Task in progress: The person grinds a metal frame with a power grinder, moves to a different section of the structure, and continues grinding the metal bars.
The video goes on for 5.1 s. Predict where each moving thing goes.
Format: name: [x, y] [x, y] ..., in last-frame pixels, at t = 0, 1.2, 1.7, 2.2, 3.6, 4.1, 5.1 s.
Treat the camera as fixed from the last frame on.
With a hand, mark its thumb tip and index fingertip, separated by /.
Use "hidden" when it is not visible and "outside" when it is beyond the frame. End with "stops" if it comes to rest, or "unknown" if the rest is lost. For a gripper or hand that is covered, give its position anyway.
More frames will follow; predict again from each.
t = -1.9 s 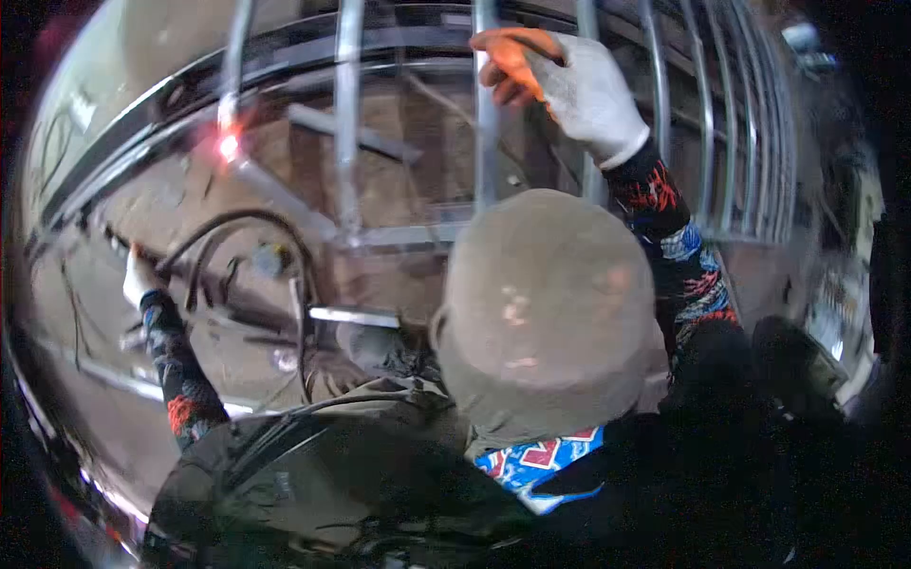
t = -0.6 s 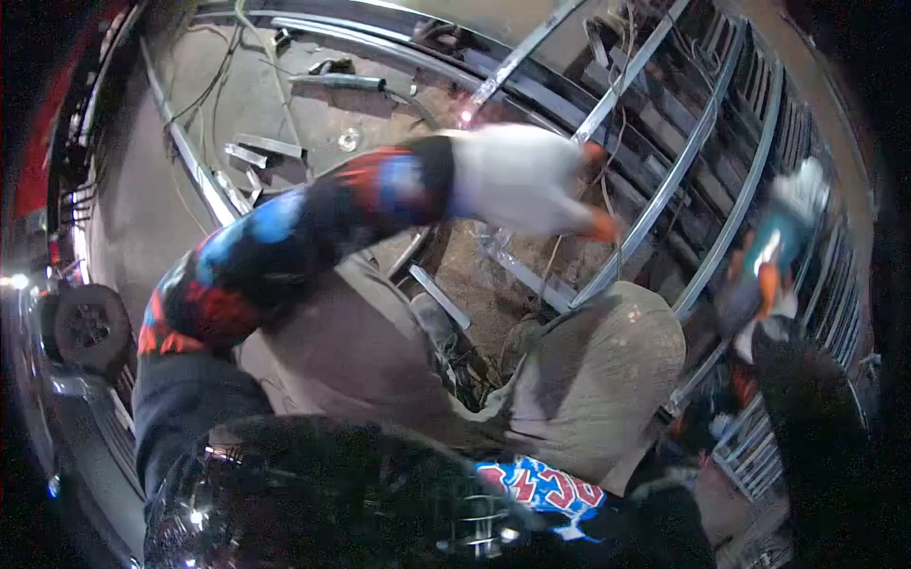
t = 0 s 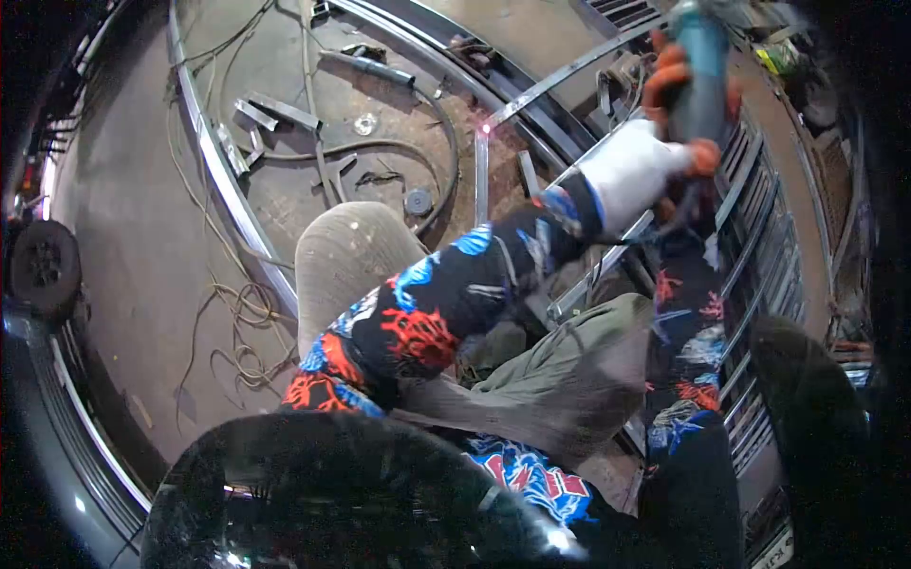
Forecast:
teal angle grinder: [702, 74] [528, 166] [527, 165] [520, 161] [516, 154] [554, 156] [526, 161]
left hand: [715, 165]/[705, 164] [552, 173]/[555, 184] [547, 182]/[545, 190] [543, 171]/[539, 181] [536, 166]/[536, 176] [576, 171]/[572, 182] [547, 174]/[541, 183]
right hand: [716, 69]/[672, 40] [545, 201]/[543, 194] [541, 199]/[538, 194] [537, 192]/[538, 190] [534, 192]/[534, 189] [567, 196]/[563, 192] [539, 190]/[540, 187]

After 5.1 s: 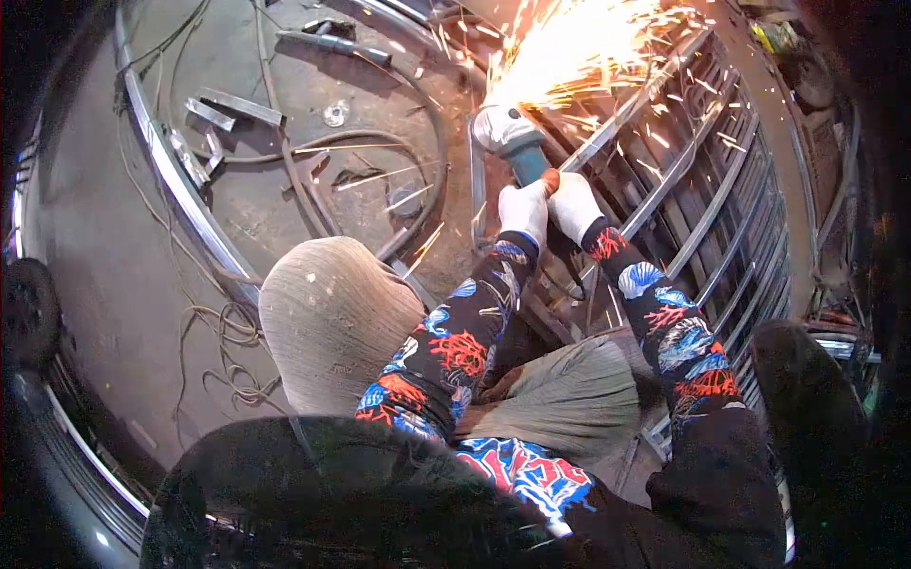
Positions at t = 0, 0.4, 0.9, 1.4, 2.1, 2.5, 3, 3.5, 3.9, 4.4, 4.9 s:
teal angle grinder: [524, 159] [519, 164] [520, 160] [517, 164] [517, 165] [515, 161] [516, 166] [519, 148] [550, 147] [529, 143] [526, 147]
left hand: [549, 178]/[540, 183] [547, 182]/[539, 185] [545, 177]/[538, 186] [548, 176]/[544, 183] [544, 180]/[537, 183] [542, 178]/[537, 180] [544, 180]/[538, 187] [544, 164]/[547, 175] [575, 166]/[572, 176] [553, 161]/[551, 170] [552, 165]/[543, 172]
right hand: [540, 194]/[540, 188] [538, 199]/[537, 193] [535, 197]/[536, 191] [534, 197]/[536, 193] [535, 199]/[535, 194] [532, 197]/[533, 192] [532, 197]/[534, 194] [539, 187]/[535, 182] [564, 187]/[564, 183] [543, 182]/[540, 173] [542, 185]/[540, 177]

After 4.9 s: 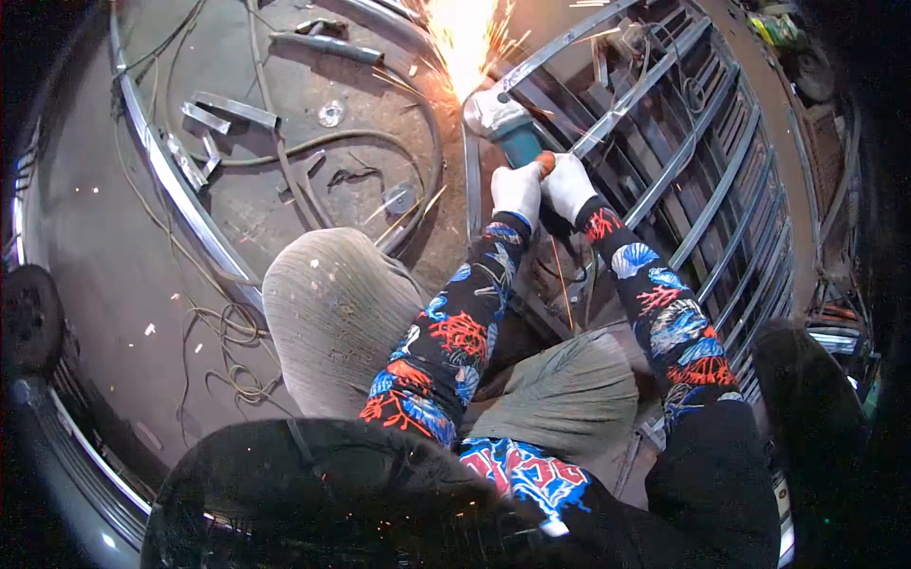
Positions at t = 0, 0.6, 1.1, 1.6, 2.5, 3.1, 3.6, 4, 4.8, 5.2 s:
teal angle grinder: [518, 142] [522, 132] [519, 134] [518, 136] [522, 133] [549, 131] [527, 135] [520, 132] [536, 134] [526, 137]
left hand: [545, 160]/[536, 167] [546, 153]/[543, 160] [540, 152]/[538, 159] [543, 153]/[543, 163] [546, 151]/[546, 159] [570, 154]/[565, 161] [547, 159]/[546, 168] [541, 149]/[545, 160] [556, 157]/[556, 159] [547, 159]/[545, 168]
right hand: [536, 180]/[533, 172] [535, 171]/[535, 165] [537, 174]/[535, 167] [534, 173]/[534, 166] [533, 171]/[535, 165] [559, 172]/[557, 170] [538, 181]/[539, 176] [535, 172]/[536, 166] [547, 174]/[547, 164] [538, 184]/[539, 176]

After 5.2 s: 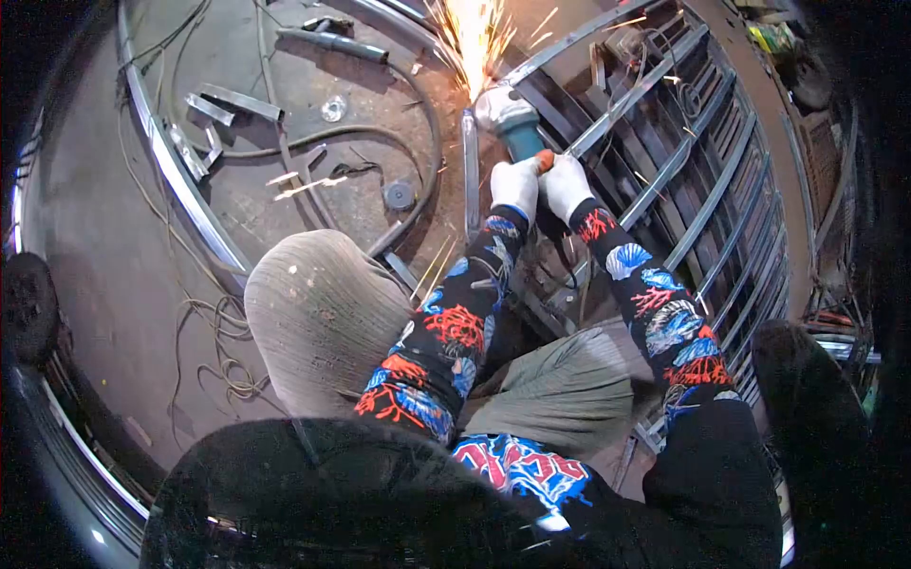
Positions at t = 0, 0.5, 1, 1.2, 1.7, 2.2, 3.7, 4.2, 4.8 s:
teal angle grinder: [521, 137] [523, 136] [528, 125] [527, 129] [527, 124] [594, 95] [538, 174] [523, 150] [531, 152]
left hand: [541, 158]/[539, 167] [551, 159]/[541, 168] [551, 148]/[543, 152] [548, 151]/[540, 154] [555, 147]/[544, 154] [595, 116]/[593, 122] [571, 195]/[563, 230] [571, 154]/[550, 183] [573, 148]/[559, 174]
right hand: [532, 182]/[532, 174] [536, 175]/[535, 169] [541, 166]/[538, 161] [539, 171]/[537, 165] [536, 168]/[537, 162] [594, 132]/[594, 132] [523, 179]/[507, 186] [514, 163]/[498, 167] [526, 162]/[506, 165]

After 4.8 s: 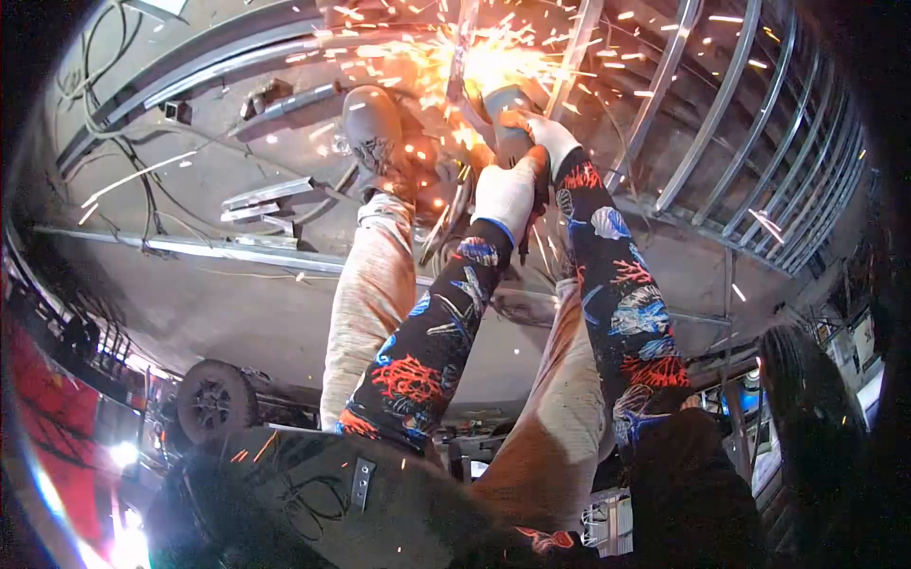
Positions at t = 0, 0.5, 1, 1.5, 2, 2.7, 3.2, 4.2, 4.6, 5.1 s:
right hand: [516, 113]/[501, 115] [509, 122]/[498, 125] [505, 122]/[501, 124] [494, 119]/[488, 126] [498, 135]/[497, 135] [499, 122]/[515, 130] [502, 120]/[517, 127] [495, 135]/[491, 134] [507, 130]/[494, 139] [507, 118]/[499, 131]

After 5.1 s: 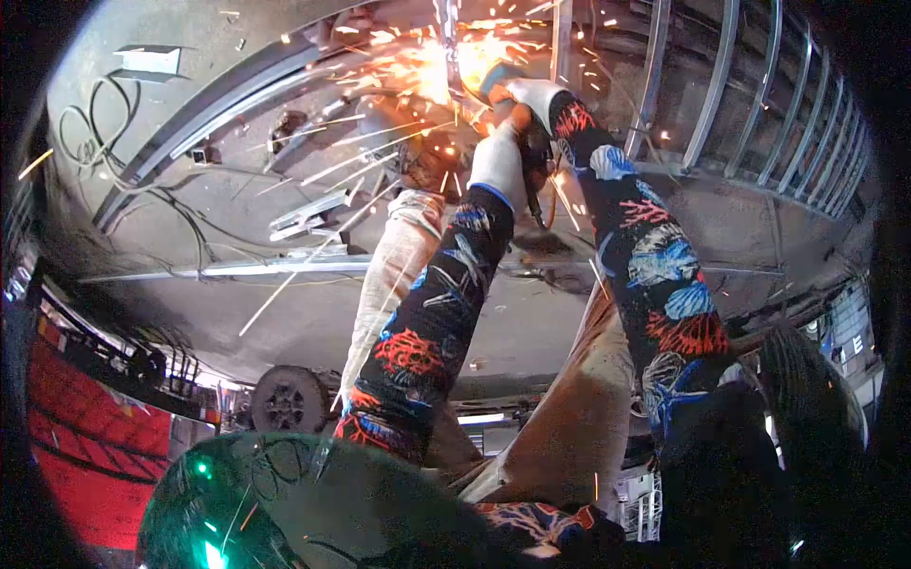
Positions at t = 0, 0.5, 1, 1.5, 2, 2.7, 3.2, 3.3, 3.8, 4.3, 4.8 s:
left hand: [520, 113]/[537, 132] [520, 109]/[537, 127] [519, 116]/[536, 137] [513, 109]/[528, 127] [516, 111]/[526, 131] [532, 102]/[535, 133] [537, 106]/[541, 131] [536, 107]/[540, 131] [536, 110]/[539, 135] [523, 112]/[531, 140] [522, 109]/[534, 132]
right hand: [498, 87]/[497, 102] [496, 94]/[497, 100] [493, 101]/[494, 108] [485, 89]/[486, 89] [495, 89]/[493, 88] [497, 93]/[480, 87] [505, 94]/[487, 89] [505, 94]/[487, 89] [498, 92]/[482, 92] [502, 95]/[489, 96] [497, 79]/[484, 89]

